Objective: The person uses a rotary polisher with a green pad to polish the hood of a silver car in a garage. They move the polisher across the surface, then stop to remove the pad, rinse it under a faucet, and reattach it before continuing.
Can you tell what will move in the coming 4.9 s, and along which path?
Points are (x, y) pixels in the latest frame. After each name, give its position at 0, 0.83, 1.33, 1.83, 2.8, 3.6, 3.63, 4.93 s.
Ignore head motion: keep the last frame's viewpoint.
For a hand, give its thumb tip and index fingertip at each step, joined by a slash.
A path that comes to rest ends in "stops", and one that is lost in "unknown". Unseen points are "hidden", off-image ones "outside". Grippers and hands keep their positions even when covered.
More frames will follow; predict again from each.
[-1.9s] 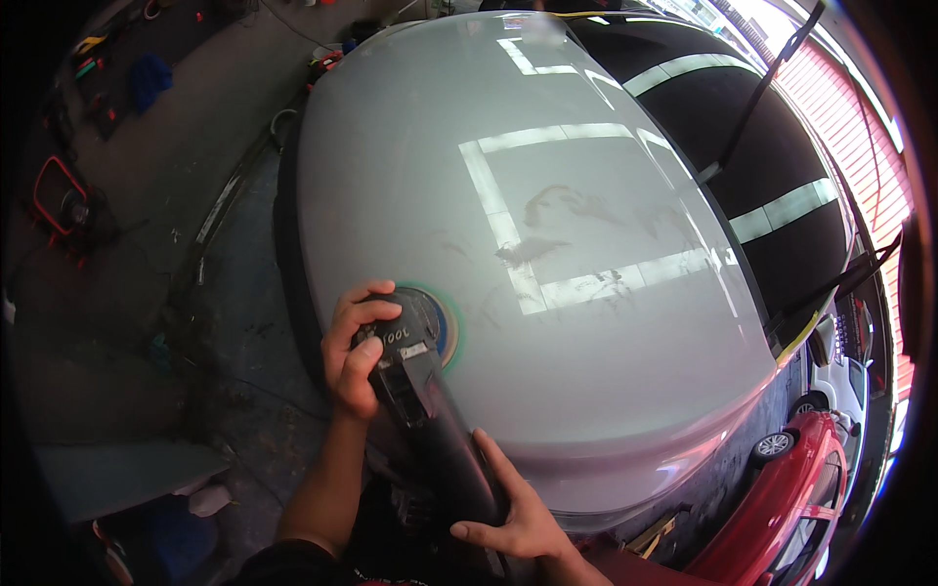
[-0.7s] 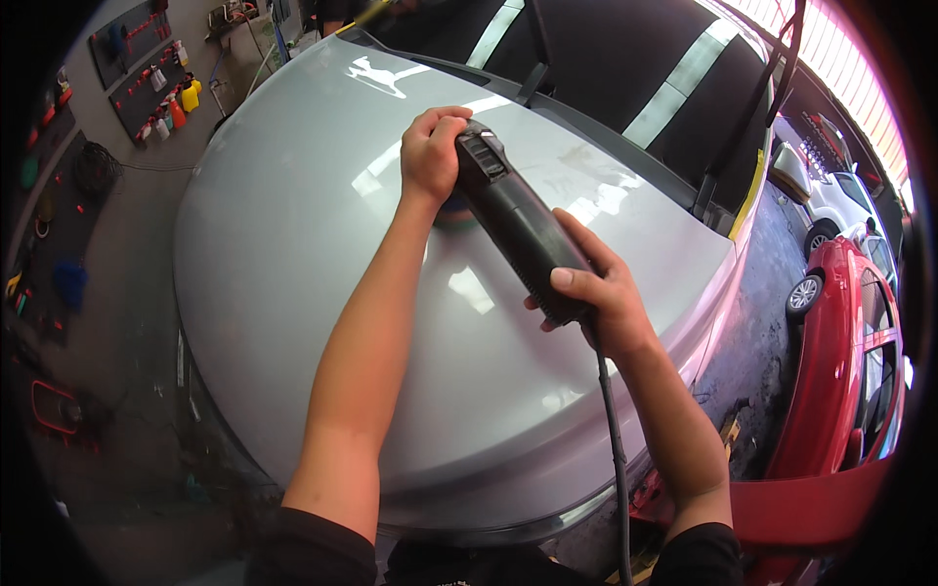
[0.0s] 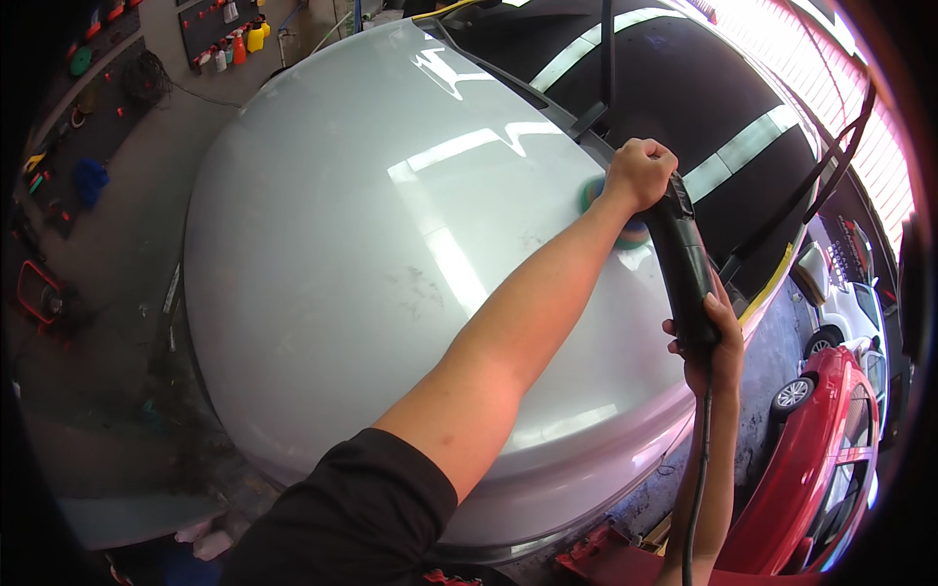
black rotary polisher with green pad: (679, 261) (498, 295) (284, 372) (212, 384) (335, 403) (453, 380) (466, 377) (700, 319)
left hand: (666, 154)/(663, 158) (466, 174)/(478, 169) (246, 281)/(260, 262) (173, 330)/(180, 309) (288, 311)/(306, 288) (430, 265)/(447, 246) (444, 260)/(461, 242) (706, 216)/(707, 218)
right hand: (709, 295)/(700, 263) (505, 361)/(533, 298) (285, 456)/(339, 374) (219, 443)/(237, 377) (350, 487)/(390, 422) (457, 497)/(511, 403) (470, 493)/(523, 399) (718, 372)/(725, 331)

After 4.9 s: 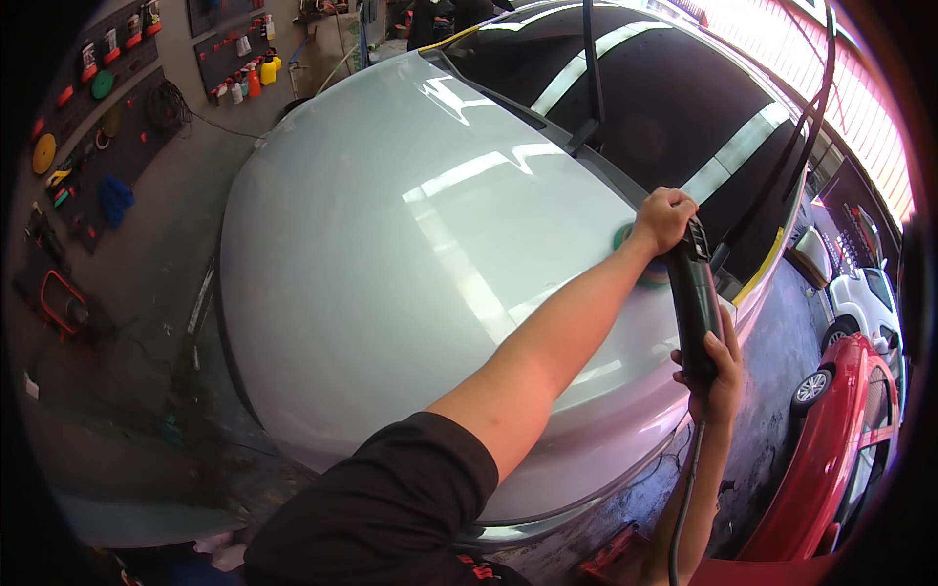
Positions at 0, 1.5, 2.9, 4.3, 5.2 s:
black rotary polisher with green pad: (692, 296) (727, 377) (703, 362) (637, 404) (385, 466)
left hand: (688, 205)/(691, 208) (749, 284)/(752, 289) (710, 260)/(714, 263) (664, 337)/(659, 306) (369, 410)/(373, 380)
right hand: (710, 336)/(716, 305) (726, 415)/(746, 390) (711, 417)/(723, 372) (629, 495)/(671, 422) (398, 565)/(448, 492)

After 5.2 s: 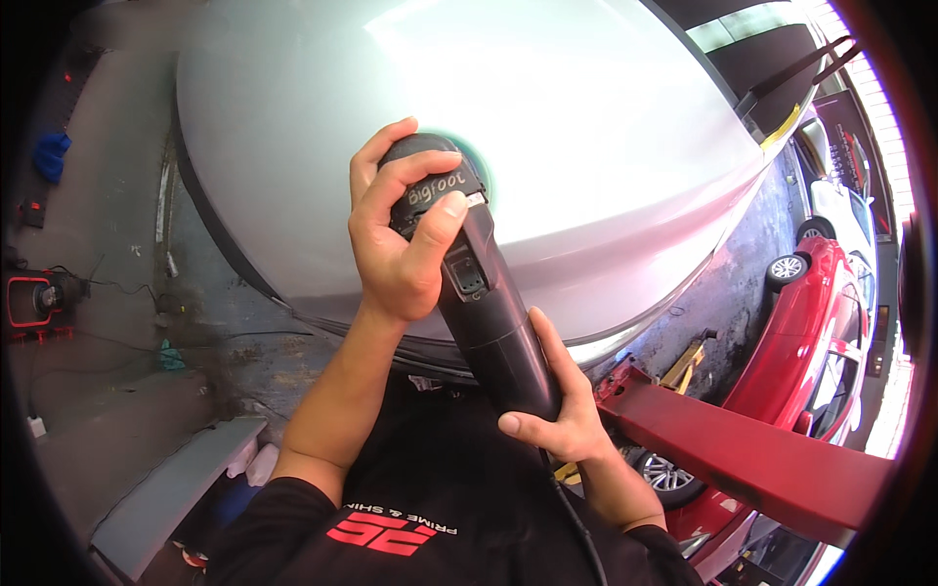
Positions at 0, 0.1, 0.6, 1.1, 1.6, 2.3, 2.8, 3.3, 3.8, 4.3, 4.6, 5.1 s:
black rotary polisher with green pad: (475, 286) (477, 286) (517, 277) (482, 275) (517, 246) (454, 104) (475, 181) (508, 261) (457, 270) (489, 242) (493, 243) (469, 204)
left hand: (457, 206)/(456, 164) (452, 204)/(453, 163) (502, 181)/(505, 148) (454, 187)/(455, 151) (497, 150)/(498, 120) outside (442, 54)/(454, 42) (487, 170)/(492, 133) (420, 191)/(428, 145) (468, 147)/(472, 112) (474, 149)/(475, 115) (438, 86)/(446, 64)
right hand: (503, 421)/(532, 312) (506, 419)/(533, 310) (538, 402)/(561, 298) (520, 398)/(535, 294) (547, 366)/(559, 269) (483, 158)/(488, 116) (506, 267)/(514, 199) (535, 377)/(543, 293) (496, 397)/(507, 298) (517, 373)/(530, 276) (519, 374)/(532, 277) (498, 315)/(512, 226)

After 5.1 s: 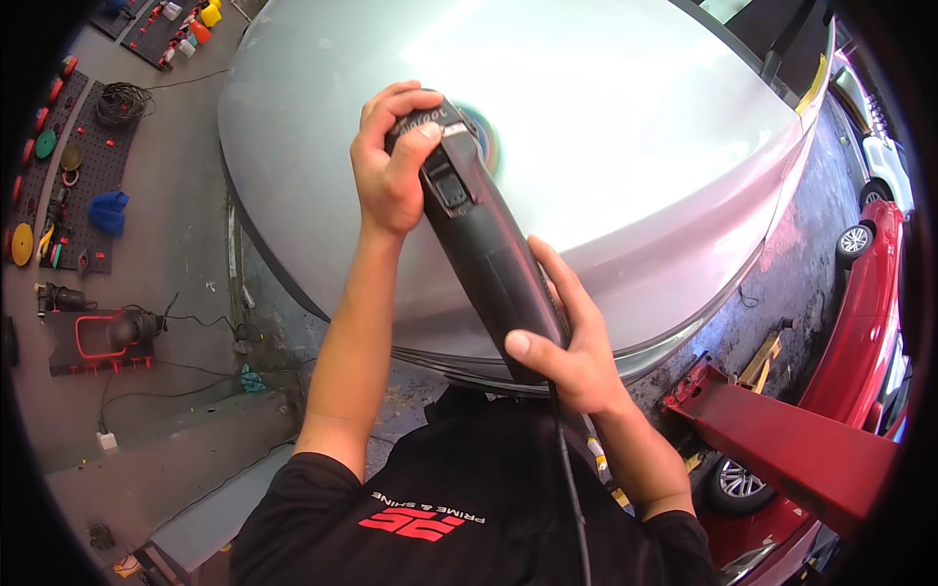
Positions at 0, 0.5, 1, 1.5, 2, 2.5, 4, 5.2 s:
black rotary polisher with green pad: (475, 234) (446, 163) (467, 221) (537, 265) (552, 299) (389, 353) (467, 330) (470, 326)
left hand: (426, 128)/(433, 102) (386, 55)/(403, 37) (414, 105)/(430, 83) (516, 168)/(511, 132) (541, 228)/(532, 185) (334, 318)/(325, 275) (411, 288)/(401, 252) (409, 284)/(403, 242)
right hand: (507, 339)/(530, 247) (458, 228)/(488, 168) (489, 315)/(516, 231) (576, 382)/(589, 273) (575, 410)/(611, 324) (449, 441)/(474, 349) (514, 428)/(545, 351) (519, 419)/(541, 335)

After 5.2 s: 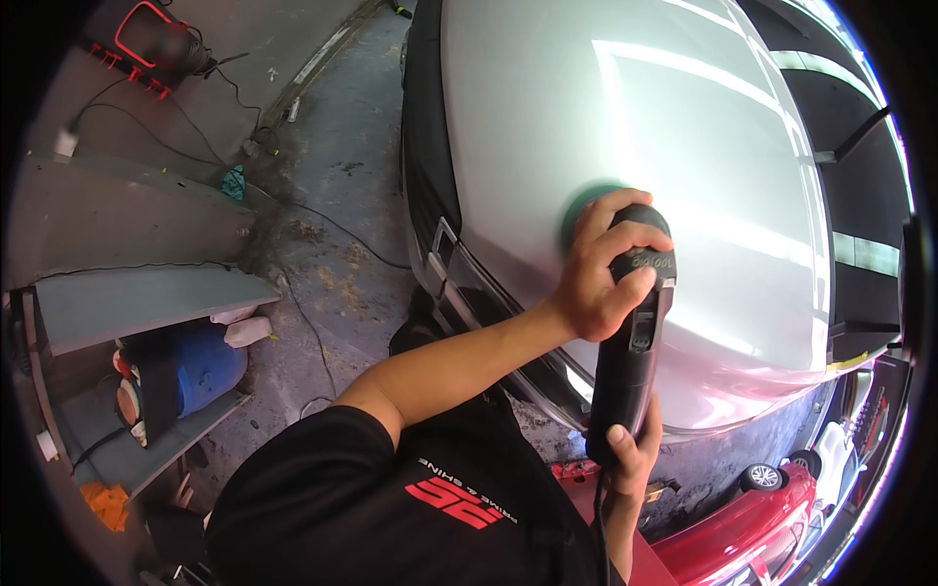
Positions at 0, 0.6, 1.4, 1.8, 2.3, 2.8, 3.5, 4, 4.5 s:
black rotary polisher with green pad: (630, 337) (474, 195) (428, 187) (451, 267) (533, 344) (484, 272) (595, 318) (591, 295) (508, 182)
left hand: (641, 276)/(656, 243) (438, 142)/(462, 113) (395, 108)/(429, 79) (422, 207)/(451, 166) (551, 307)/(574, 274) (491, 198)/(512, 167) (652, 253)/(667, 223) (651, 228)/(665, 205) (523, 113)/(541, 92)
right hand: (610, 430)/(627, 371) (464, 310)/(526, 252) (393, 296)/(471, 227) (413, 381)/(489, 319) (470, 431)/(533, 387) (435, 378)/(514, 322) (540, 400)/(592, 363) (526, 369)/(586, 329) (452, 289)/(525, 245)

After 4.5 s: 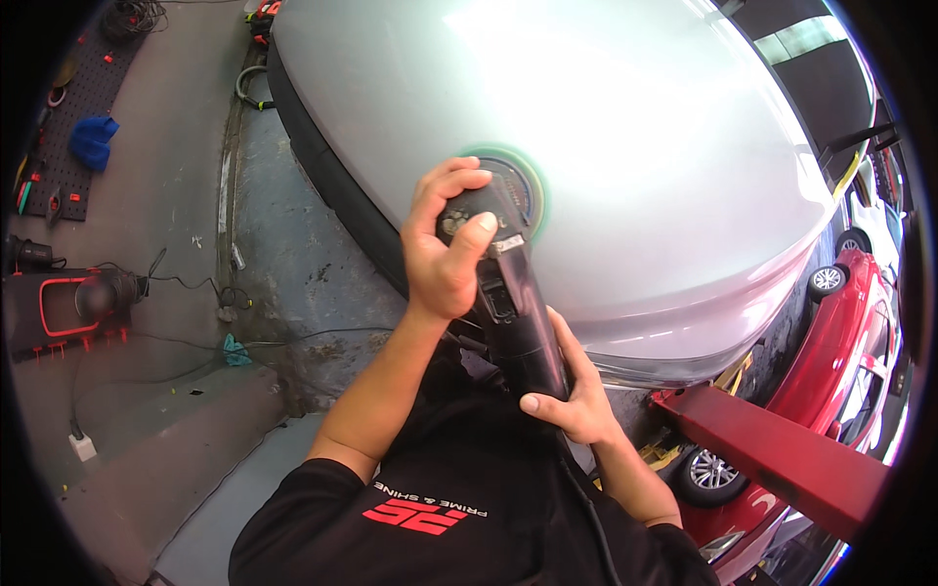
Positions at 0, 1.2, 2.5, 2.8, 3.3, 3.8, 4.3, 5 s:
black rotary polisher with green pad: (509, 287) (518, 261) (633, 259) (590, 257) (552, 253) (545, 260) (576, 265) (671, 283)
left hand: (484, 221)/(483, 180) (463, 139)/(474, 106) (620, 132)/(641, 117) (552, 128)/(580, 103) (488, 129)/(520, 95) (480, 140)/(510, 109) (518, 149)/(543, 115) (671, 183)/(680, 162)
right hand: (521, 402)/(546, 309) (533, 371)/(556, 262) (632, 394)/(651, 310) (606, 377)/(617, 324) (581, 374)/(586, 324) (589, 376)/(590, 324) (610, 376)/(617, 328) (661, 383)/(692, 343)

